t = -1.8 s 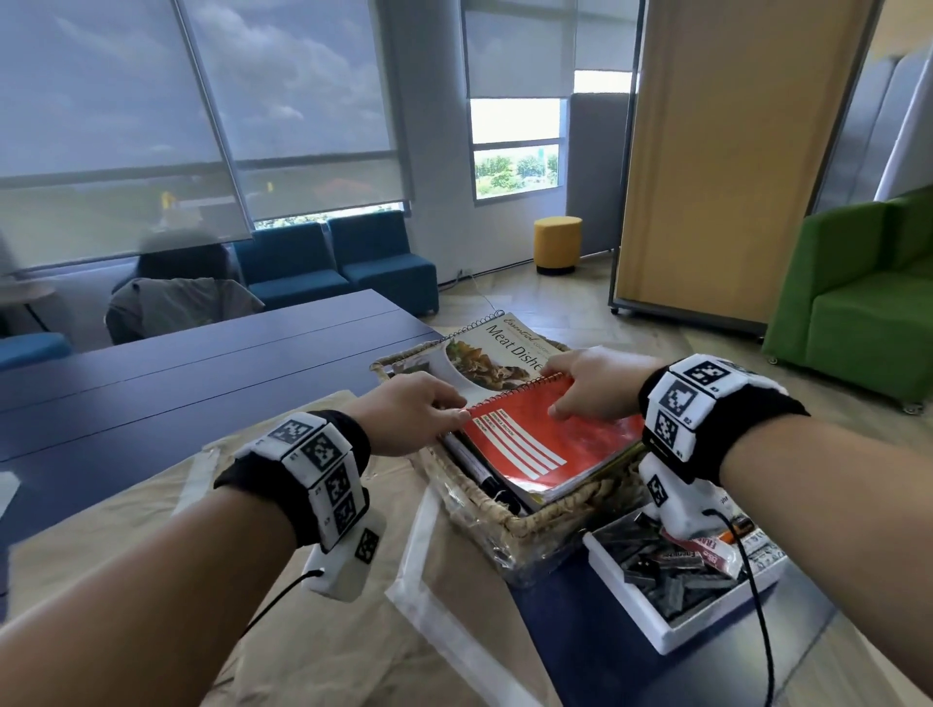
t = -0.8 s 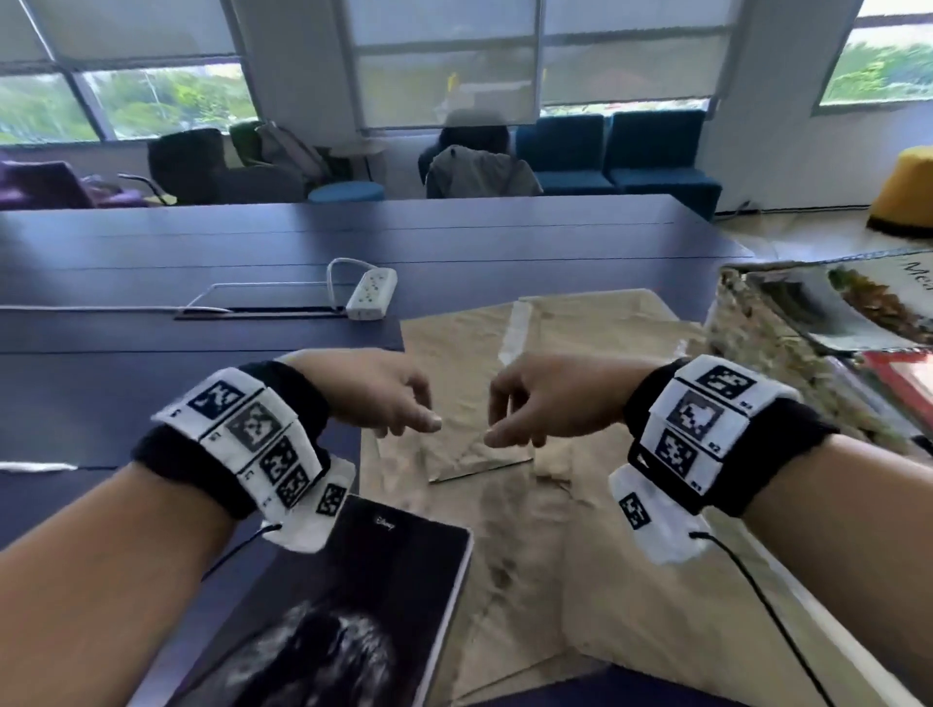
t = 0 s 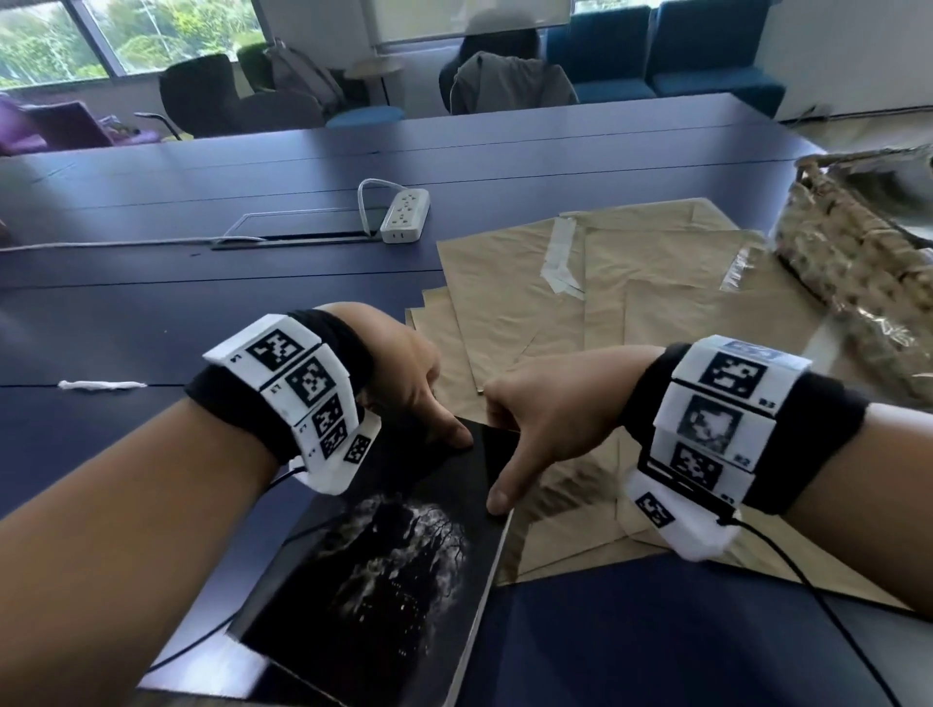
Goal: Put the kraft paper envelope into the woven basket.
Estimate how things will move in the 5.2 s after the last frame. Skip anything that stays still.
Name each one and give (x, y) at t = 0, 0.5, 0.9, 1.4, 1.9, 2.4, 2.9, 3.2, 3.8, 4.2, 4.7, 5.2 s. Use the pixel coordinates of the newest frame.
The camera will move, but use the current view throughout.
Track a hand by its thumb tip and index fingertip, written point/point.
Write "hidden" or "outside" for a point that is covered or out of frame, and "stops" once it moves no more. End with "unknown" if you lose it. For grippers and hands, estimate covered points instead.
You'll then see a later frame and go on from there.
black Disney book: (391, 561) (400, 536) (505, 345) (708, 244) (709, 238) outside outside outside outside outside outside outside
left hand: (472, 437)/(410, 417) (465, 404)/(423, 392) (536, 208)/(507, 204) (682, 154)/(655, 150) (664, 242)/(659, 226) (808, 118)/(781, 115) outside/(873, 96) outside/(865, 109) outside/(928, 148) outside/(926, 156) outside outside
right hand: (481, 510)/(515, 457) (487, 481)/(493, 449) (580, 242)/(585, 255) (735, 184)/(761, 167) (742, 195)/(754, 166) outside outside outside outside outside outside outside

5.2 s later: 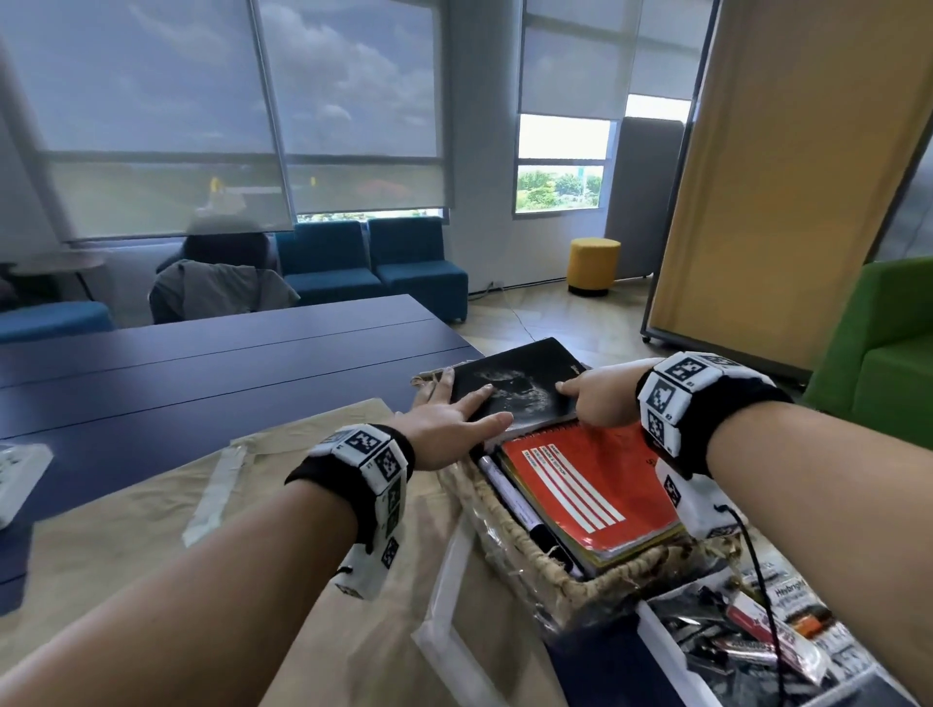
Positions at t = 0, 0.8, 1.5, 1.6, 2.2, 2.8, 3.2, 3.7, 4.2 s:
black Disney book: (518, 386) (500, 415) (500, 415) (500, 415) (500, 415) (500, 415) hidden hidden hidden
kraft envelope with wide white tape: (408, 627) (408, 627) (407, 673) (403, 677) (334, 610) (276, 426) (467, 330) (592, 449) (561, 457)
left hand: (512, 420)/(491, 387) (302, 568)/(271, 567) (329, 585)/(297, 551) (329, 586)/(299, 535) (278, 477)/(298, 440) (131, 306)/(160, 290) (367, 355)/(367, 318) (505, 455)/(486, 408) (432, 422)/(415, 385)
right hand: (586, 404)/(572, 387) (372, 584)/(393, 559) (404, 609)/(411, 558) (403, 613)/(407, 556) (387, 540)/(414, 495) (410, 407)/(405, 392) (582, 299)/(581, 266) (670, 419)/(629, 380) (573, 381)/(545, 366)

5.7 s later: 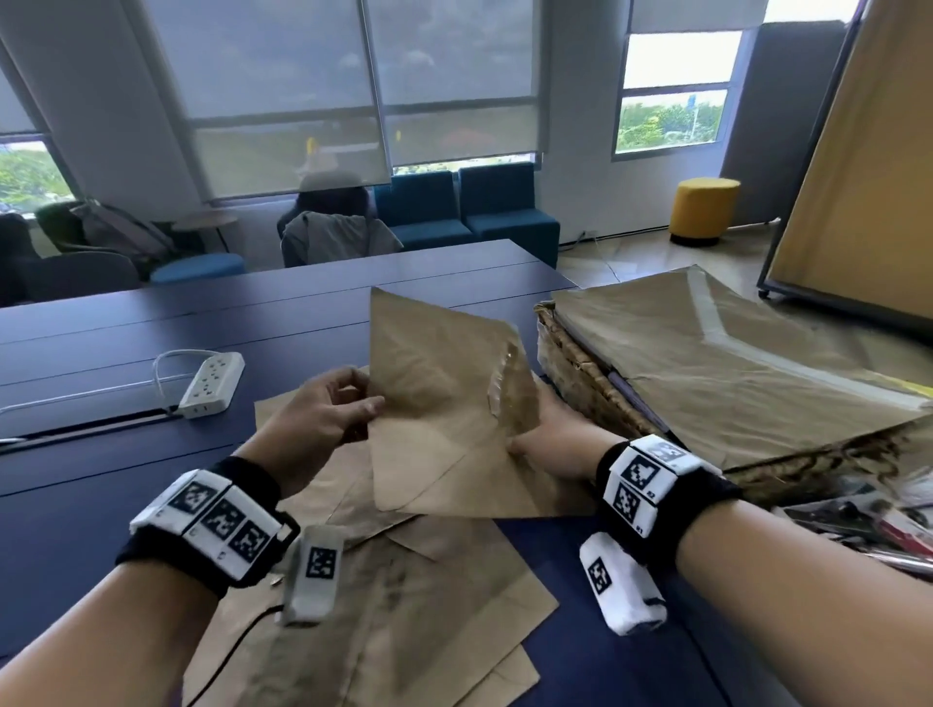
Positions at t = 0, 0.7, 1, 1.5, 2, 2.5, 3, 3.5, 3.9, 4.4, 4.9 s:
kraft envelope with clear tape: (452, 423) (509, 172) (676, 241) (689, 365) (683, 342) stops
kraft envelope with patched white tape: (335, 488) (335, 488) (335, 488) (335, 488) (335, 488) (335, 488) (355, 455) (350, 454) (354, 451) (395, 323) (621, 180)
left hand: (382, 401)/(381, 402) (402, 208)/(404, 201) (585, 252)/(571, 212) (627, 374)/(609, 356) (588, 347)/(581, 327) (368, 398)/(368, 397) (335, 451)/(303, 432) (337, 441)/(312, 438) (335, 437)/(317, 434) (355, 378)/(319, 351) (490, 215)/(502, 225)
right hand: (504, 447)/(533, 380) (650, 199)/(665, 116) (816, 216)/(802, 166) (796, 363)/(779, 358) (758, 307)/(753, 276) (463, 350)/(468, 318) (425, 423)/(454, 422) (406, 411)/(443, 422) (426, 427)/(437, 422) (457, 290)/(459, 291) (735, 158)/(735, 156)

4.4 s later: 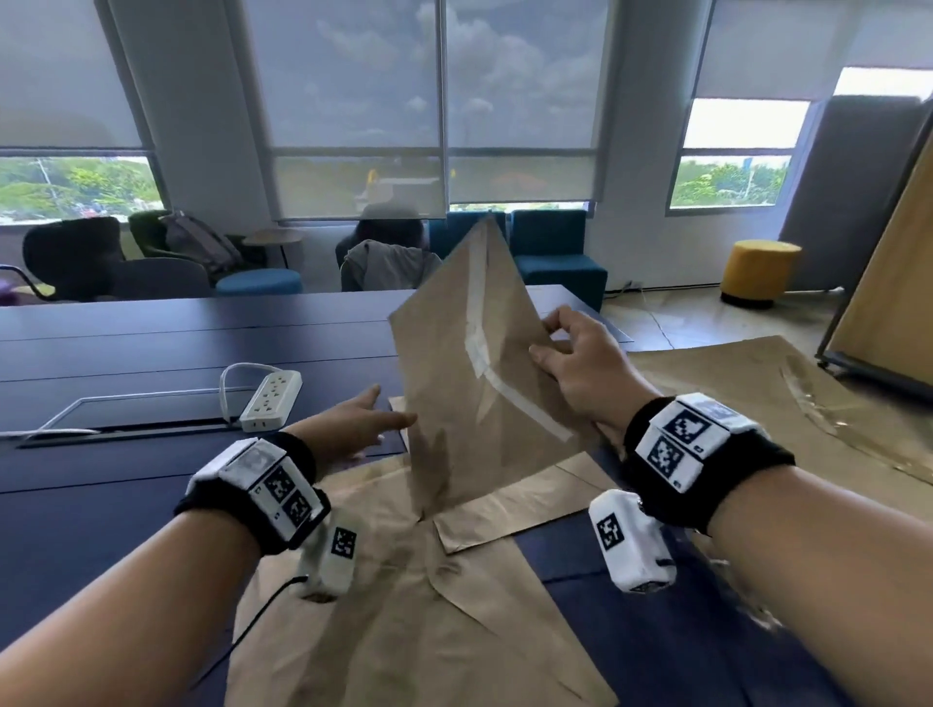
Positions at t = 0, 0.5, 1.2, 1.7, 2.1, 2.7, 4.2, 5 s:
kraft envelope with patched white tape: (474, 372) (770, 265) (840, 459) (822, 458) (821, 458) (766, 435) stops
plain kraft envelope: (518, 503) (518, 503) (518, 503) (518, 503) (518, 503) (518, 503) (479, 466) (491, 422)
left hand: (417, 416)/(381, 383) (582, 278)/(593, 288) (691, 422)/(682, 449) (693, 429)/(679, 455) (694, 426)/(680, 458) (527, 390)/(526, 404) (423, 449)/(413, 435) (420, 413)/(422, 404)
right hand: (532, 343)/(534, 345) (851, 247)/(848, 245) (864, 457)/(867, 440) (859, 449)/(862, 411) (850, 445)/(856, 422) (632, 345)/(628, 311) (540, 452)/(567, 450) (569, 414)/(562, 390)

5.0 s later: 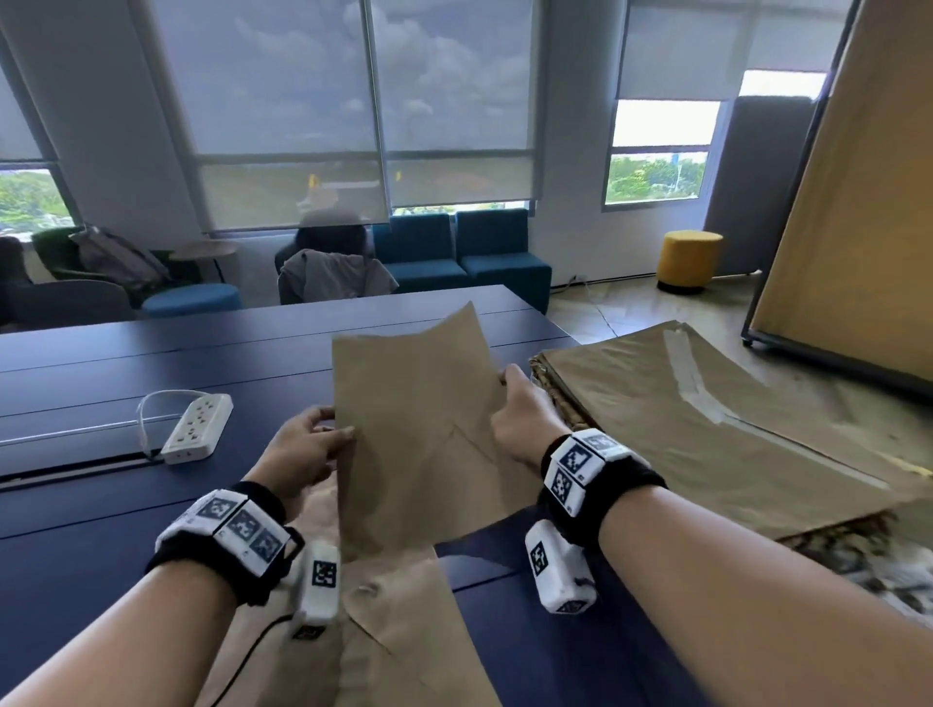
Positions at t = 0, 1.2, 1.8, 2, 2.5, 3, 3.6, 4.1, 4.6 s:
plain kraft envelope: (423, 430) (709, 437) (687, 431) (690, 428) (660, 401) stops
kraft envelope with dark spot: (372, 641) (372, 641) (372, 641) (372, 641) (372, 641) (372, 641) (364, 629) (409, 587) (404, 589)
left hand: (354, 427)/(356, 418) (619, 417)/(601, 441) (599, 389)/(573, 418) (599, 388)/(571, 418) (572, 363)/(539, 401) (345, 411)/(314, 434) (327, 555)/(251, 537) (386, 506)/(323, 473) (338, 507)/(321, 482)
right hand: (501, 414)/(493, 392) (794, 434)/(769, 401) (793, 416)/(761, 412) (792, 414)/(759, 409) (733, 371)/(713, 340) (438, 418)/(440, 391) (416, 542)/(460, 530) (445, 515)/(485, 467) (435, 521)/(488, 461)

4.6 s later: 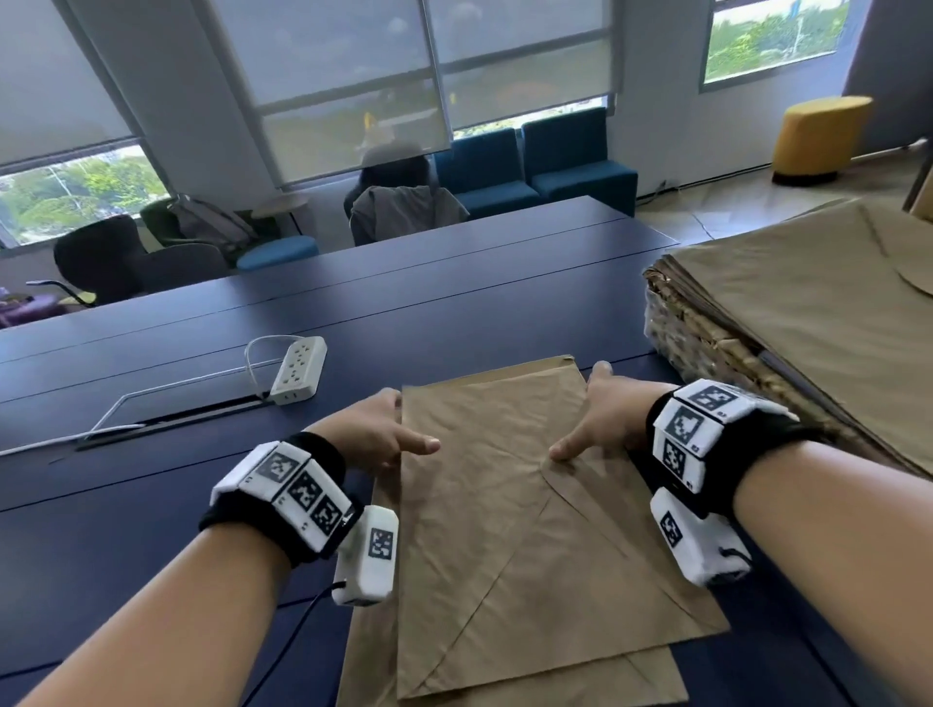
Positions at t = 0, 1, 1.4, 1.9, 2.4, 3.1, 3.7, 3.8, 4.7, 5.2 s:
kraft envelope with dark spot: (518, 525) (568, 39) outside outside outside (930, 340) (887, 332) stops
plain kraft envelope: (372, 656) (372, 656) (372, 656) (372, 656) (372, 656) (372, 656) (372, 656) (372, 656) (509, 554) (485, 505)
left hand: (440, 443)/(420, 418) (425, 146)/(446, 137) (669, 122)/(735, 92) (805, 144)/(823, 57) (788, 298)/(742, 240) (788, 338)/(766, 322) (656, 322)/(648, 324) (592, 352)/(580, 361) (411, 446)/(386, 415) (383, 398)/(397, 389)
right hand: (545, 456)/(597, 390) (726, 139)/(724, 163) outside outside outside outside (889, 222)/(869, 190) (804, 226)/(789, 192) (595, 454)/(609, 446) (591, 452)/(603, 451)

